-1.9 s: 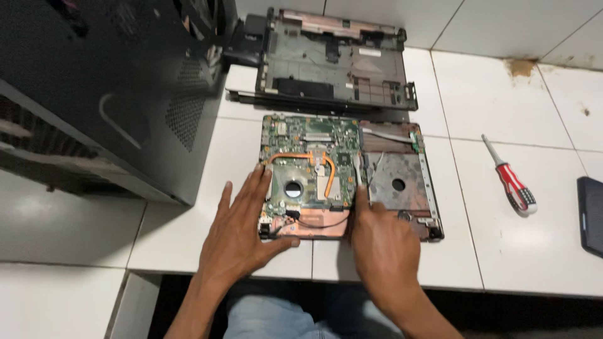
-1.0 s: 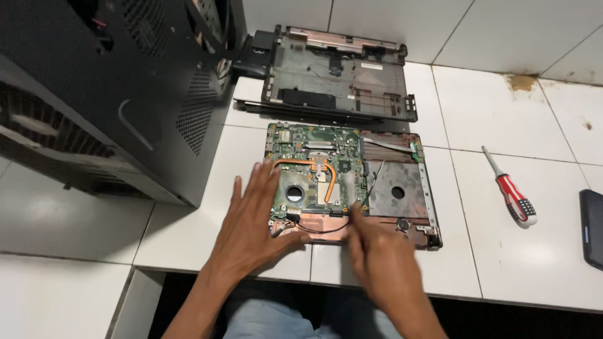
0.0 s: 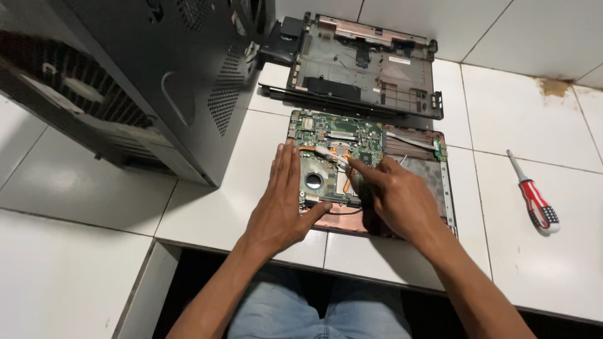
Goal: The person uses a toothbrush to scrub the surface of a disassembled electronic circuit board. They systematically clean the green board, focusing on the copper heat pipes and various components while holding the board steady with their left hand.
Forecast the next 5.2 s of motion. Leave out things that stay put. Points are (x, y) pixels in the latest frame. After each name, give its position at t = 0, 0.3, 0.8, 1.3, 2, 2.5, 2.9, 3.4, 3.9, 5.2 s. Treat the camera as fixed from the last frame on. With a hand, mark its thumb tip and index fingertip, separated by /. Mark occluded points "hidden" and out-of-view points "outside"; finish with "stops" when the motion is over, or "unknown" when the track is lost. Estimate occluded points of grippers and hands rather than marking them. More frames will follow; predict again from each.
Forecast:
white and purple toothbrush: (337, 158) (329, 159) (327, 164) (345, 144) (321, 140) (322, 124) (313, 136) (289, 135) (292, 126) (324, 136)
left hand: (336, 205)/(298, 151) (334, 206)/(296, 154) (335, 205)/(297, 152) (336, 205)/(297, 152) (338, 204)/(297, 151) (337, 204)/(298, 151) (337, 204)/(297, 152) (320, 214)/(301, 149) (326, 207)/(300, 149) (329, 205)/(298, 151)
right hand: (377, 191)/(353, 165) (369, 180)/(344, 160) (365, 184)/(341, 164) (380, 162)/(360, 147) (362, 143)/(339, 136) (364, 136)/(336, 122) (340, 162)/(329, 157) (288, 166)/(291, 168) (286, 160)/(289, 167) (327, 164)/(327, 156)

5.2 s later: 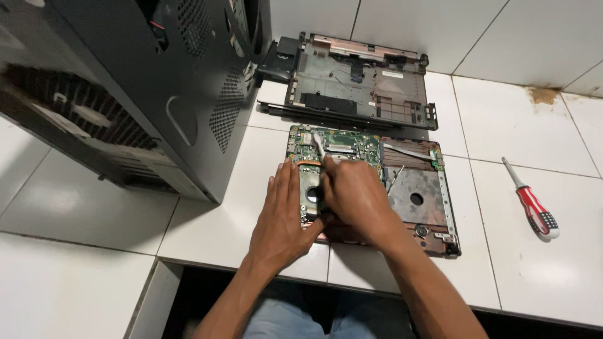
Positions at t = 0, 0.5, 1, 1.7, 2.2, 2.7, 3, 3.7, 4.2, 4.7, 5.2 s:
white and purple toothbrush: (321, 151) (343, 146) (367, 174) (377, 158) (369, 162) (360, 173) (365, 201) (373, 239) (364, 244) (399, 230) (384, 223)
right hand: (325, 178)/(325, 170) (357, 176)/(350, 170) (370, 213)/(372, 188) (370, 193)/(378, 178) (366, 196)/(371, 180) (361, 210)/(358, 192) (375, 240)/(368, 214) (386, 290)/(378, 252) (387, 295)/(376, 258) (454, 261)/(422, 228) (446, 239)/(408, 214)

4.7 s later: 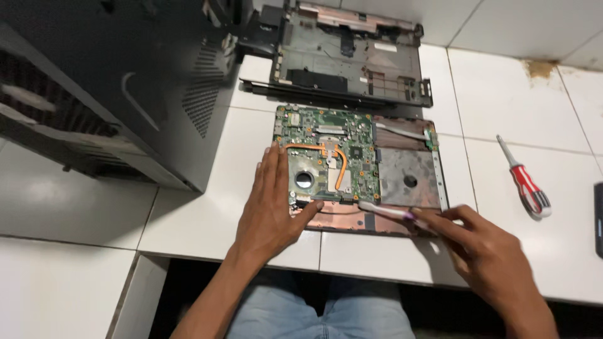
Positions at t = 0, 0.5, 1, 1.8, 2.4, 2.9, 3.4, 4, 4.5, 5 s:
white and purple toothbrush: (392, 213) (377, 206) (394, 146) (379, 178) (373, 172) (378, 136) (351, 168) (349, 182) (355, 199) (340, 191)
left hand: (320, 202)/(283, 149) (321, 201)/(285, 148) (321, 201)/(286, 147) (291, 159)/(298, 130) (289, 158)/(295, 132) stops
right hand: (448, 243)/(416, 211) (440, 221)/(403, 197) (431, 141)/(414, 135) (392, 224)/(382, 189) (366, 209)/(373, 181) (376, 172)/(378, 151) (362, 218)/(354, 180) (340, 224)/(347, 190) (351, 251)/(352, 208) (342, 239)/(341, 203)

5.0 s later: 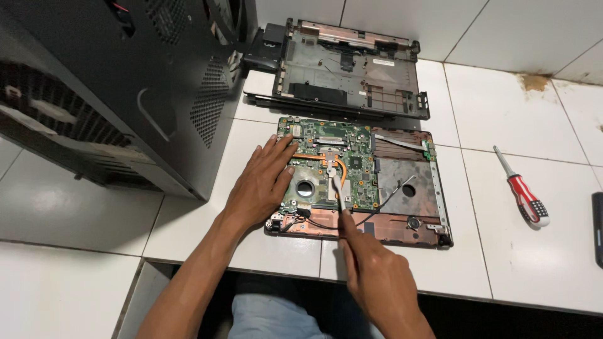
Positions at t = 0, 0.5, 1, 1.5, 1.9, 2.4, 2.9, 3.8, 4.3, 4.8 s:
white and purple toothbrush: (341, 201) (342, 179) (343, 168) (326, 160) (319, 150) (346, 162) (363, 157) (366, 150) (370, 160) (365, 147)
right hand: (343, 248)/(343, 212) (344, 222)/(343, 187) (338, 206)/(342, 175) (323, 200)/(325, 172) (323, 193)/(322, 164) (347, 209)/(346, 179) (356, 214)/(362, 178) (361, 193)/(368, 165) (364, 211)/(369, 175) (362, 187)/(367, 162)

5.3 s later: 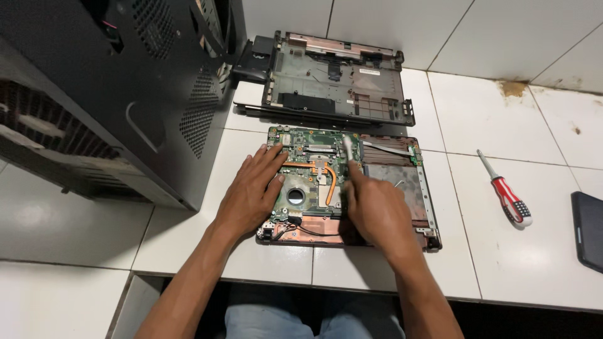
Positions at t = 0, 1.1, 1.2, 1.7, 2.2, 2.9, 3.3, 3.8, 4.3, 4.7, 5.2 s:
white and purple toothbrush: (350, 153) (302, 164) (304, 169) (336, 195) (334, 222) (290, 199) (332, 182) (311, 194) (302, 188) (290, 173) (283, 143)
left hand: (283, 177)/(289, 154) (273, 174)/(272, 146) (271, 176)/(272, 147) (266, 180)/(269, 145) (266, 180)/(270, 146) (266, 181)/(270, 146) (267, 180)/(269, 146) (267, 181)/(270, 147) (267, 181)/(271, 147) (270, 178)/(273, 146) (271, 178)/(266, 148)
right hand: (349, 186)/(350, 166) (312, 200)/(307, 176) (309, 208)/(306, 183) (339, 240)/(338, 201) (345, 275)/(337, 231) (294, 242)/(292, 208) (332, 225)/(332, 190) (310, 237)/(312, 203) (304, 231)/(302, 198) (290, 212)/(288, 186) (274, 180)/(287, 157)

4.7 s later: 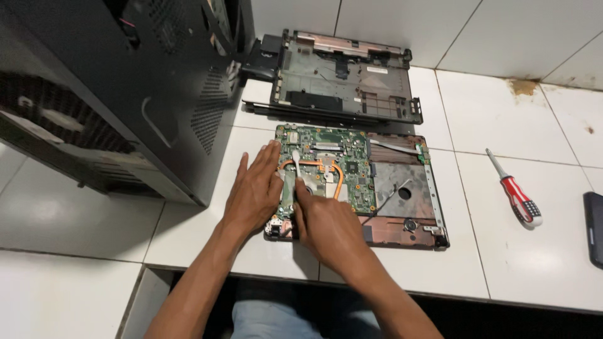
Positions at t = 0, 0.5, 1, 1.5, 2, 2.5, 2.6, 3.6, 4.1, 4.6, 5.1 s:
white and purple toothbrush: (298, 169) (291, 140) (293, 154) (288, 140) (347, 155) (368, 178) (368, 191) (363, 167) (366, 183) (316, 181) (312, 154)
right hand: (297, 208)/(296, 182) (282, 177)/(295, 154) (296, 187)/(293, 168) (287, 169)/(291, 154) (346, 189)/(349, 171) (374, 225)/(368, 184) (368, 235)/(368, 200) (353, 203)/(362, 181) (360, 224)/(365, 193) (313, 220)/(314, 194) (316, 196)/(317, 166)

